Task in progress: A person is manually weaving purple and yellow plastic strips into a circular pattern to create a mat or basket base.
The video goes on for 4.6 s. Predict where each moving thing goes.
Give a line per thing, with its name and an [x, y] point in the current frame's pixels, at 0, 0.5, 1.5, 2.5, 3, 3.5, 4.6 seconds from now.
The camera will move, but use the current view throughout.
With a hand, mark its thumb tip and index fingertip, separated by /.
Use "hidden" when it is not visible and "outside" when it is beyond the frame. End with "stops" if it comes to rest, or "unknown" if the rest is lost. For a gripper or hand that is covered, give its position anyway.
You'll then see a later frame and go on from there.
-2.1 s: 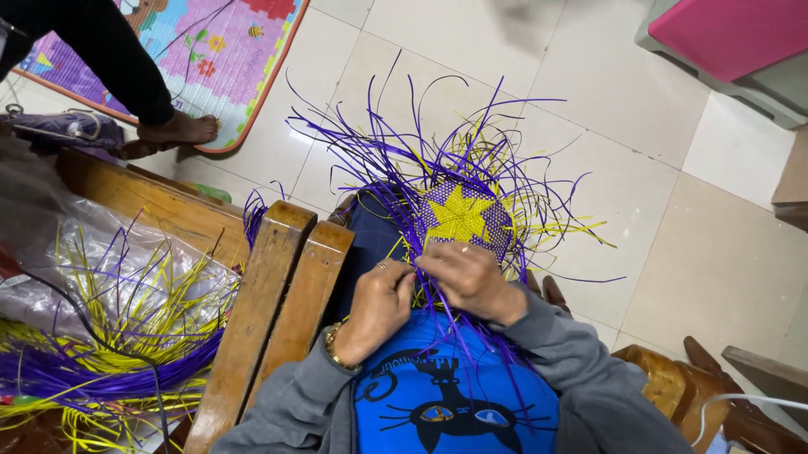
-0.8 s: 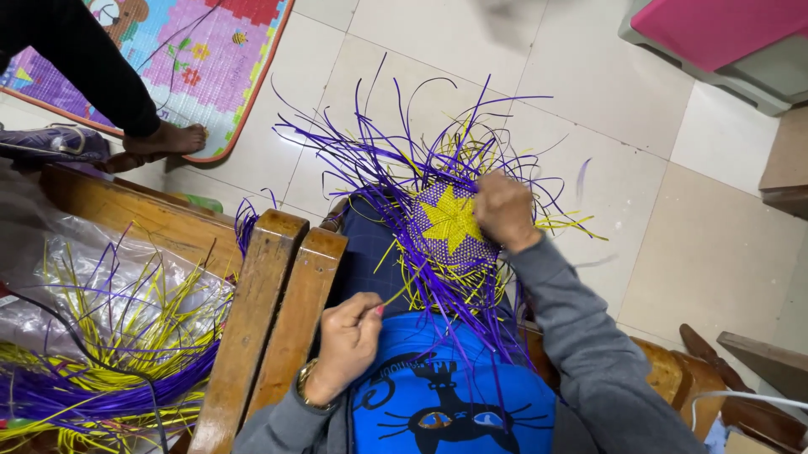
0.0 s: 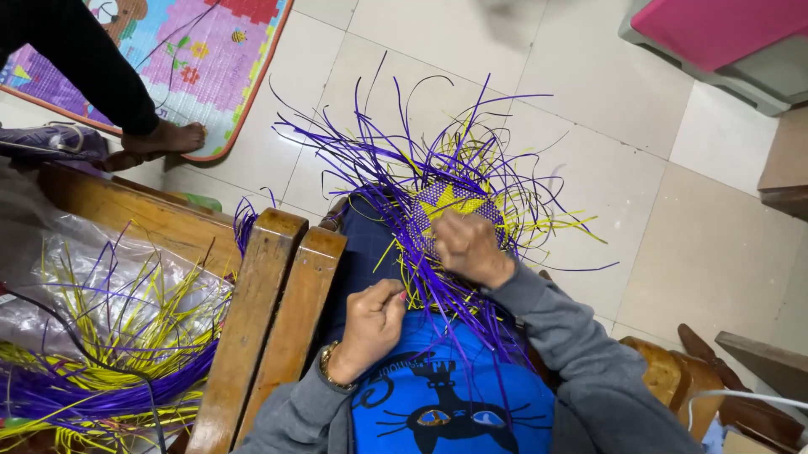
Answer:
purple and yellow woven mat: [454, 222] [450, 229] [466, 233] [463, 230] [465, 232] stops
single yellow plastic strip: [417, 267] [421, 229] [427, 242] [417, 267] [407, 277] [407, 276] [400, 276]
left hand: [401, 292]/[407, 295] [393, 231]/[384, 216] [431, 215]/[421, 230] [443, 223]/[444, 225] [425, 233]/[430, 230] stops
right hand: [437, 237]/[436, 233] [432, 205]/[427, 204] [449, 221]/[449, 228] [437, 219]/[429, 216] [436, 221]/[434, 221] [448, 220]/[441, 217] [441, 221]/[442, 223]

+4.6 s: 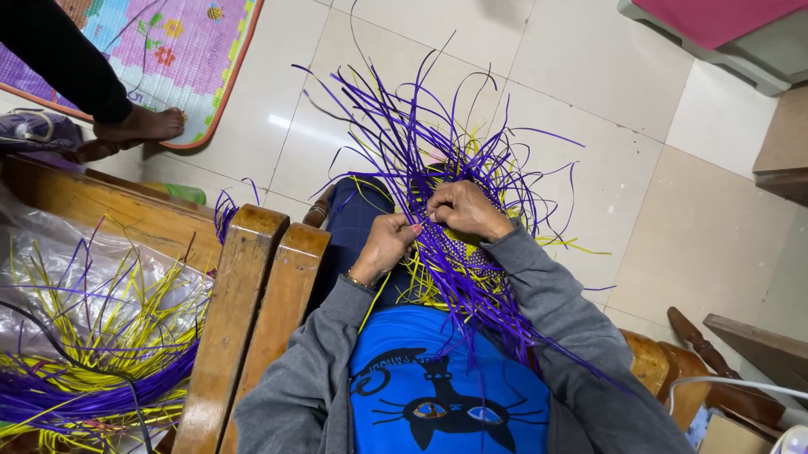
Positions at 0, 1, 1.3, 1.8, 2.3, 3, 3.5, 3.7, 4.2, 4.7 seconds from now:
left hand: [418, 229]/[421, 227] [422, 226]/[427, 228] [424, 222]/[428, 224] [431, 221]/[438, 220] [427, 221]/[433, 224] [429, 220]/[430, 229] [436, 218]/[438, 222] [434, 217]/[439, 218] [434, 219]/[436, 225] [432, 222]/[434, 224]
right hand: [431, 216]/[432, 217] [430, 209]/[421, 203] [430, 215]/[426, 213] [436, 220]/[430, 220] [437, 216]/[432, 212] [440, 228]/[430, 226] [441, 207]/[436, 203] [442, 211]/[434, 198] [454, 247]/[446, 244] [448, 209]/[448, 199]

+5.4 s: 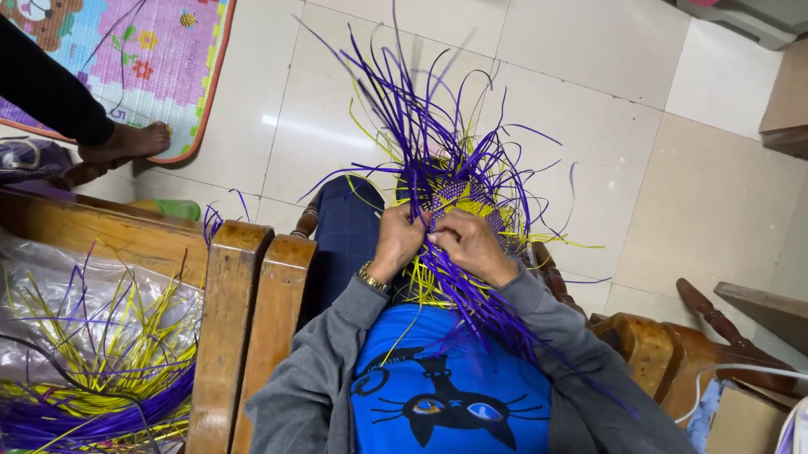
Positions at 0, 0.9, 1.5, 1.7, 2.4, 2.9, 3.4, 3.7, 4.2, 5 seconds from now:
left hand: [427, 211]/[431, 217] [419, 215]/[417, 222] [420, 212]/[423, 220] [416, 209]/[418, 225] [427, 215]/[423, 211] [422, 210]/[422, 208] [422, 197]/[420, 204] [417, 209]/[412, 210] [414, 213]/[418, 216] [414, 215]/[417, 214]
right hand: [433, 233]/[432, 233] [437, 226]/[430, 232] [450, 206]/[452, 206] [437, 237]/[435, 241] [438, 255]/[435, 259] [431, 208]/[421, 200] [390, 246]/[384, 247] [410, 229]/[405, 229] [422, 224]/[410, 208] [423, 222]/[411, 223]

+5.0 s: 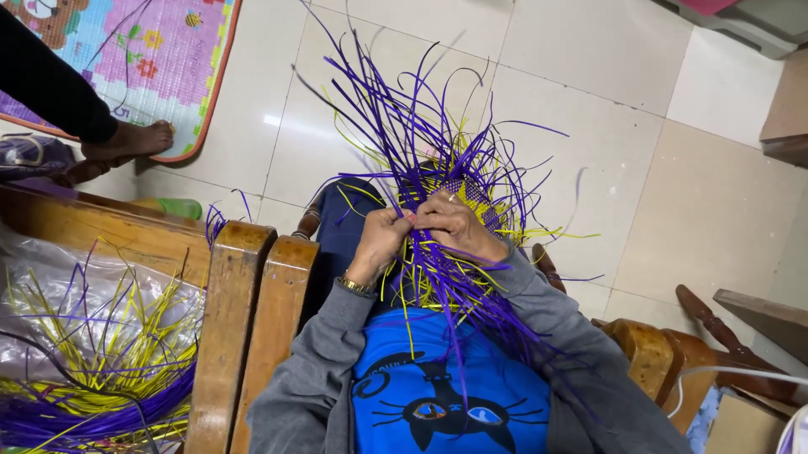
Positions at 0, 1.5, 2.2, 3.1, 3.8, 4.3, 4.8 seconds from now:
right hand: [425, 224]/[414, 225] [420, 224]/[416, 221] [427, 226]/[422, 229] [432, 206]/[425, 205] [441, 224]/[430, 222] [428, 201]/[424, 201] [434, 228]/[430, 226]

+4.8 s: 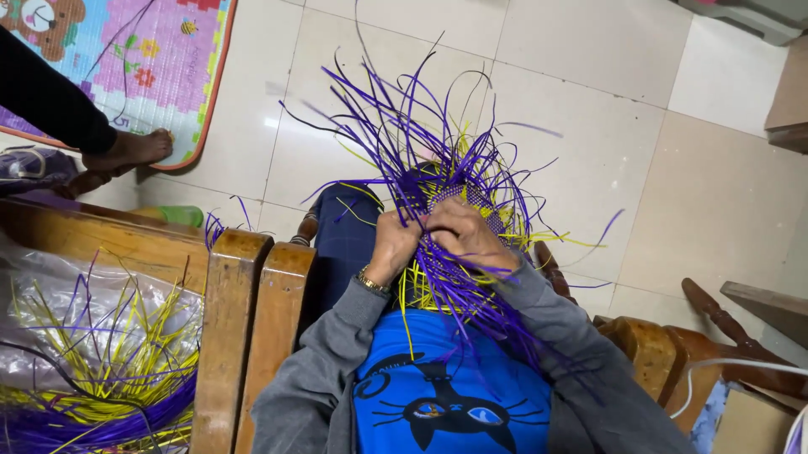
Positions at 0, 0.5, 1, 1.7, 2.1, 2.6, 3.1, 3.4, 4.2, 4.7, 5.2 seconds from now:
purple and yellow woven mat: [460, 224] [458, 229] [456, 230] [457, 227] [457, 227] [459, 227] [467, 229] [467, 244] [466, 242] [466, 238] [454, 240]
left hand: [425, 216]/[426, 225] [427, 215]/[427, 221] [428, 214]/[429, 216] [419, 219]/[423, 226] [425, 214]/[424, 221] [426, 209]/[429, 217] [423, 230]/[423, 238] [438, 244]/[438, 242] [424, 241]/[429, 233] [426, 231]/[418, 235] [411, 231]/[410, 244]
right hand: [430, 230]/[425, 228] [439, 208]/[442, 206] [431, 217]/[433, 214] [413, 200]/[424, 209] [425, 217]/[428, 210] [429, 220]/[427, 217] [434, 249]/[416, 253] [443, 306]/[437, 322] [433, 236]/[429, 239] [394, 342]/[378, 314] [420, 238]/[409, 229]

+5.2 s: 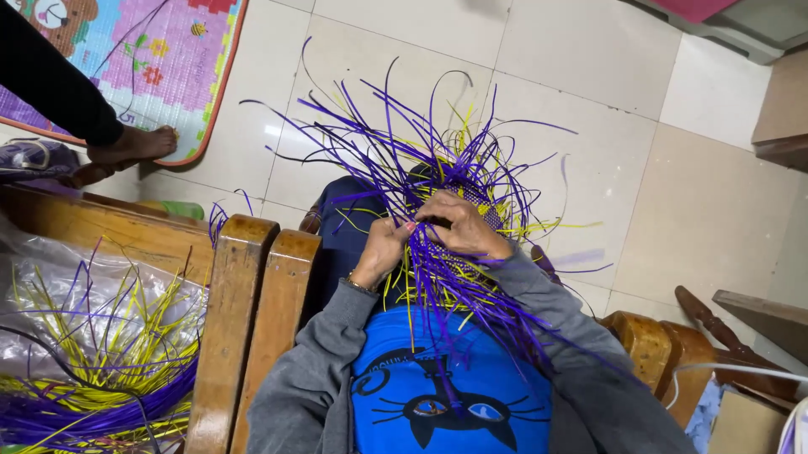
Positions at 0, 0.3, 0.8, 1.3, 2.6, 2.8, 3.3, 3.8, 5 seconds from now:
left hand: [415, 222]/[414, 235] [412, 225]/[418, 232] [418, 228]/[418, 234] [412, 219]/[418, 222] [422, 220]/[422, 224] [418, 218]/[419, 223] [417, 220]/[420, 230] [421, 224]/[421, 233] [420, 208]/[415, 213]
right hand: [424, 226]/[414, 216] [412, 224]/[410, 221] [419, 216]/[417, 215] [422, 228]/[420, 229] [429, 212]/[424, 217] [424, 224]/[421, 224] [419, 214]/[420, 215] [437, 241]/[422, 243] [413, 230]/[408, 228]

